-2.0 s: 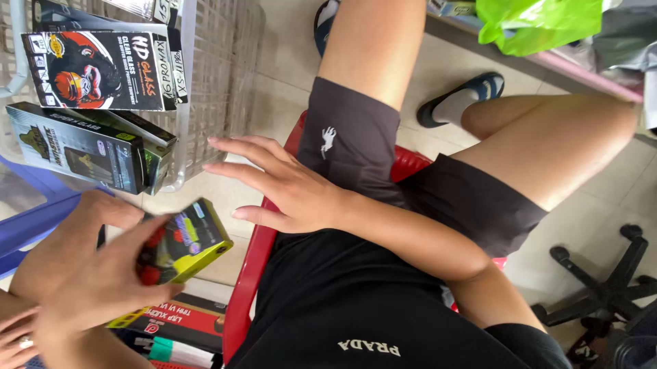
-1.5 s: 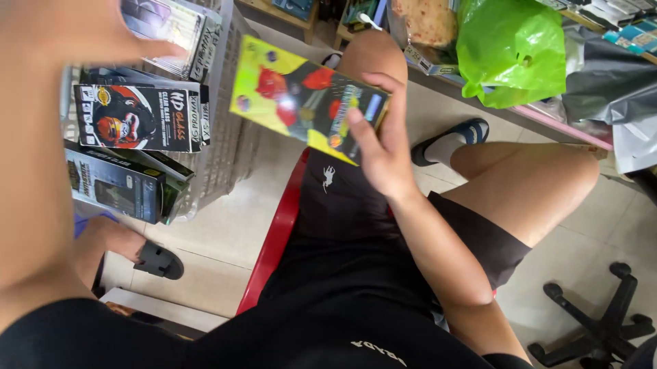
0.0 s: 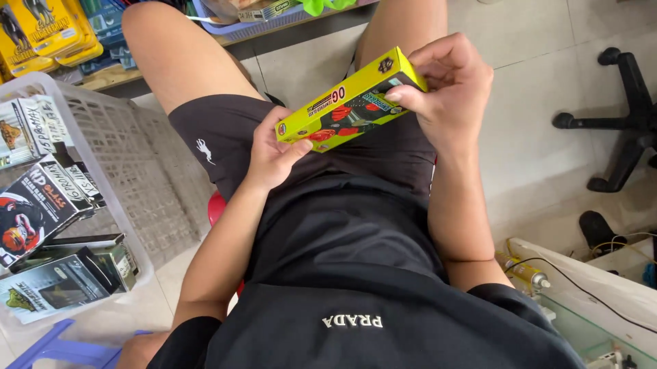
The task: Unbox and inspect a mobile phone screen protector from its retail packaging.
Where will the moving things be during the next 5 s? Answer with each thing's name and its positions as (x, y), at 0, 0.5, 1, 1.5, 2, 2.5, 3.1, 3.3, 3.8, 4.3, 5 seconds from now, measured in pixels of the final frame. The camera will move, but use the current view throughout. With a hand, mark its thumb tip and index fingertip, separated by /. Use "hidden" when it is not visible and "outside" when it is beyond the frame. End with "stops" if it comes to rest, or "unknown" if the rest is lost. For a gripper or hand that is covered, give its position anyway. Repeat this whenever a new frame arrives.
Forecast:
yellow-green screen protector box: (349, 103) (362, 135) (377, 132) (394, 162) (380, 179) (374, 173) (377, 168) (372, 166) (377, 140) (374, 163) (261, 175)
stack of sleeved screen protectors: hidden hidden hidden hidden hidden hidden hidden hidden hidden (419, 143) (413, 166)
left hand: (307, 140)/(299, 122) (324, 159)/(314, 134) (336, 150)/(323, 122) (400, 205)/(390, 131) (381, 200)/(397, 148) (372, 200)/(401, 145) (374, 198)/(392, 141) (373, 196)/(385, 137) (360, 201)/(303, 89) (380, 238)/(338, 88) (254, 213)/(193, 152)
right hand: (386, 86)/(418, 60) (393, 123)/(414, 81) (420, 123)/(424, 111) (394, 133)/(373, 147) (417, 160)/(400, 124) (414, 177)/(392, 129) (426, 162)/(404, 126) (412, 153)/(403, 126) (440, 128)/(441, 98) (433, 128)/(399, 123) (441, 157)/(451, 145)

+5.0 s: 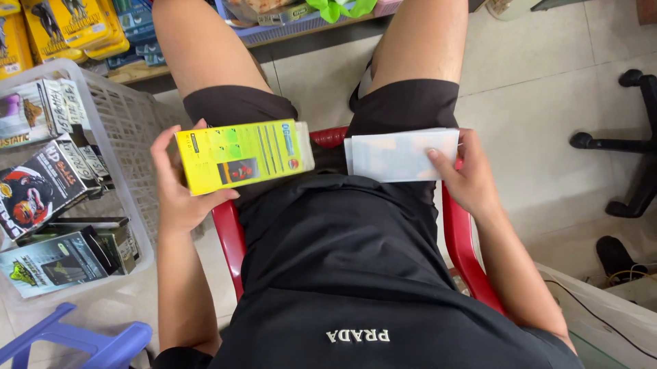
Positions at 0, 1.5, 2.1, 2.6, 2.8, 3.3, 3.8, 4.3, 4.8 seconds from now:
yellow-green screen protector box: (242, 155) (245, 188) stops
stack of sleeved screen protectors: (402, 156) (442, 245) stops
yellow tiger-print screen protector: hidden (417, 182) (396, 185) (448, 164) (627, 119) (391, 167) (350, 98) (324, 113) (343, 119)
white translucent sleeve: hidden (413, 182) (389, 187) (372, 185) (337, 121) (371, 120) (316, 46) (281, 68) (304, 71)
left hand: (235, 194)/(176, 128) (384, 220)/(429, 189) (384, 213)/(411, 175) (380, 216)/(406, 180) (349, 157)/(373, 139) (351, 158)/(413, 143) (292, 86)/(367, 79) (274, 102)/(354, 70) (302, 102)/(354, 86)
right hand: (435, 150)/(447, 138) (496, 148)/(476, 155) (444, 174)/(449, 163) (517, 146)/(537, 133) outside (436, 120)/(443, 86) (352, 209)/(344, 159) (318, 265)/(290, 210) (365, 211)/(320, 123)

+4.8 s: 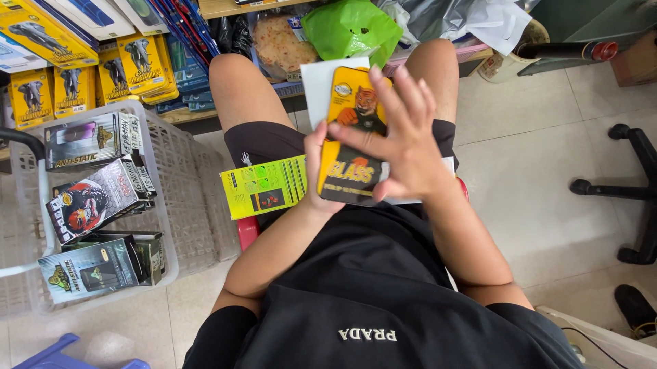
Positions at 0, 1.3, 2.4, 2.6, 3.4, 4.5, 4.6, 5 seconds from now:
yellow-green screen protector box: (269, 186) (269, 186) (269, 186) (269, 186) (274, 181) (284, 165) (287, 167) (310, 168)
yellow tiger-print screen protector: (354, 136) (536, 126) (429, 128) (400, 131) (414, 132) (375, 158) (367, 159) hidden
white translucent sleeve: (323, 97) (371, 157) (369, 159) (366, 155) (414, 132) (375, 158) (367, 159) hidden
left hand: (320, 121)/(363, 109) (364, 157)/(367, 144) (372, 154)/(372, 146) (365, 149)/(365, 140) (312, 208)/(321, 155) (322, 187)/(303, 127) (325, 190)/(313, 130) (336, 198)/(335, 132)
right hand: (373, 202)/(336, 135) (600, 126)/(614, 111) (486, 116)/(497, 95) (445, 124)/(444, 103) (432, 136)/(442, 128) (409, 160)/(438, 155) (396, 161)/(421, 154) (409, 152)/(407, 129)

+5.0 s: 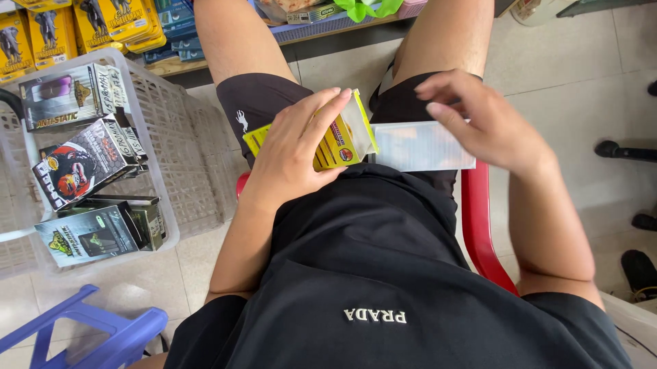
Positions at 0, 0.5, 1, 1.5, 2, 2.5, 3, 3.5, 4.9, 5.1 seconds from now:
yellow-green screen protector box: (313, 135) (299, 145) (283, 159) stops
yellow tiger-print screen protector: hidden (430, 139) (435, 141) (425, 152) (411, 164) (413, 179) (454, 147) (420, 124) (362, 74) (370, 79)
white translucent sleeve: hidden (430, 139) (435, 141) (422, 153) (408, 165) (410, 179) (400, 165) (392, 107) (330, 60) (336, 62)
left hand: (343, 168)/(344, 92) (351, 164)/(339, 98) (417, 208)/(454, 119) (421, 179)/(456, 139) (421, 185)/(447, 144) (416, 211)/(432, 173) (411, 196)/(439, 165) (382, 109)/(434, 115) (316, 57)/(375, 48) (326, 67)/(379, 63)
right hand: (429, 117)/(429, 87) (464, 132)/(483, 98) (447, 133)/(480, 105) (473, 131)/(475, 124) (458, 143)/(466, 138) (446, 182)/(449, 167) (500, 133)/(500, 123) (482, 82)/(479, 70) (363, 198)/(327, 140) (396, 165)/(349, 98)

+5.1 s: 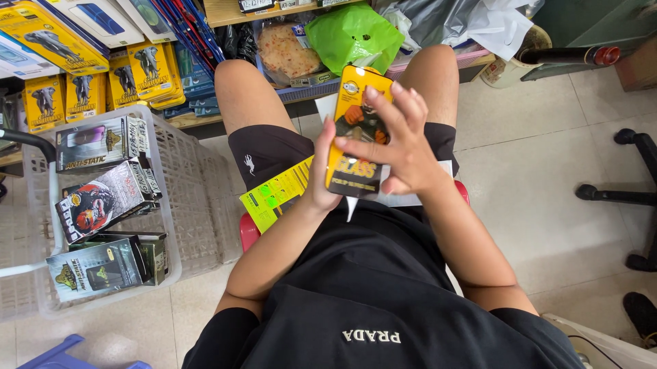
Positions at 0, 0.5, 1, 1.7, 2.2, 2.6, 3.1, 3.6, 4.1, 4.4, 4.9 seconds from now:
yellow-green screen protector box: (281, 192) (281, 192) (281, 192) (281, 192) (281, 192) (281, 192) (281, 192) (301, 180) (324, 166) (320, 166) (329, 174)
yellow tiger-print screen protector: (359, 131) (390, 160) (435, 155) (499, 128) (471, 129) (452, 126) (366, 154) (417, 160) (398, 173) (425, 181) (386, 177)
white translucent sleeve: (331, 118) (372, 141) (389, 154) (371, 156) (373, 157) (377, 158) (366, 154) (417, 160) (398, 173) (425, 181) (386, 177)
left hand: (323, 122)/(366, 119) (369, 148)/(404, 171) (384, 159)/(396, 146) (384, 168)/(376, 150) (379, 161)/(374, 151) (379, 155)/(378, 147) (365, 143)/(367, 135) (332, 205)/(326, 155) (344, 192)/(321, 139) (344, 186)/(318, 143) (357, 201)/(356, 150)
right hand: (382, 200)/(341, 146) (445, 136)/(404, 82) (483, 127)/(485, 123) (579, 129)/(581, 114) (543, 130)/(554, 117) (497, 110)/(531, 99) (390, 151)/(388, 123) (435, 158)/(445, 147) (433, 181)/(453, 175) (462, 186)/(495, 181) (415, 190)/(424, 151)

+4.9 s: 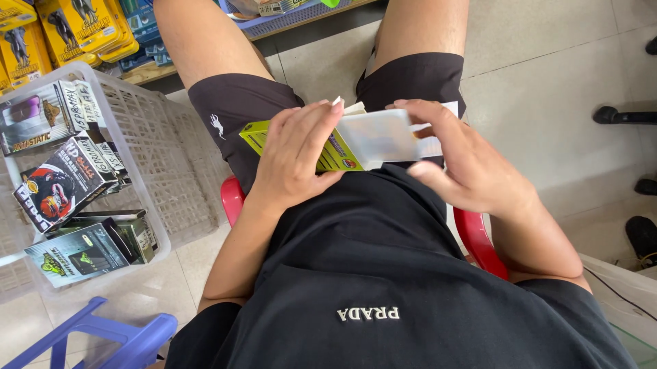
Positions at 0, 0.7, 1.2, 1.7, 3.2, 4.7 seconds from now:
yellow-green screen protector box: (303, 144) (297, 153) (250, 185) stops
yellow tiger-print screen protector: hidden (419, 121) (408, 156) (393, 162) (399, 129) (346, 64)
white translucent sleeve: hidden (419, 121) (408, 156) (388, 165) (368, 115) (315, 88)
left hand: (345, 165)/(336, 107) (345, 175)/(318, 99) (415, 204)/(455, 134) (391, 191)/(434, 166) (362, 138)/(433, 122) (293, 58)/(357, 38)
right hand: (411, 152)/(421, 102) (442, 111)/(469, 63) (453, 119)/(476, 88) (431, 143)/(435, 134) (457, 61)/(461, 46) (371, 158)/(316, 87)

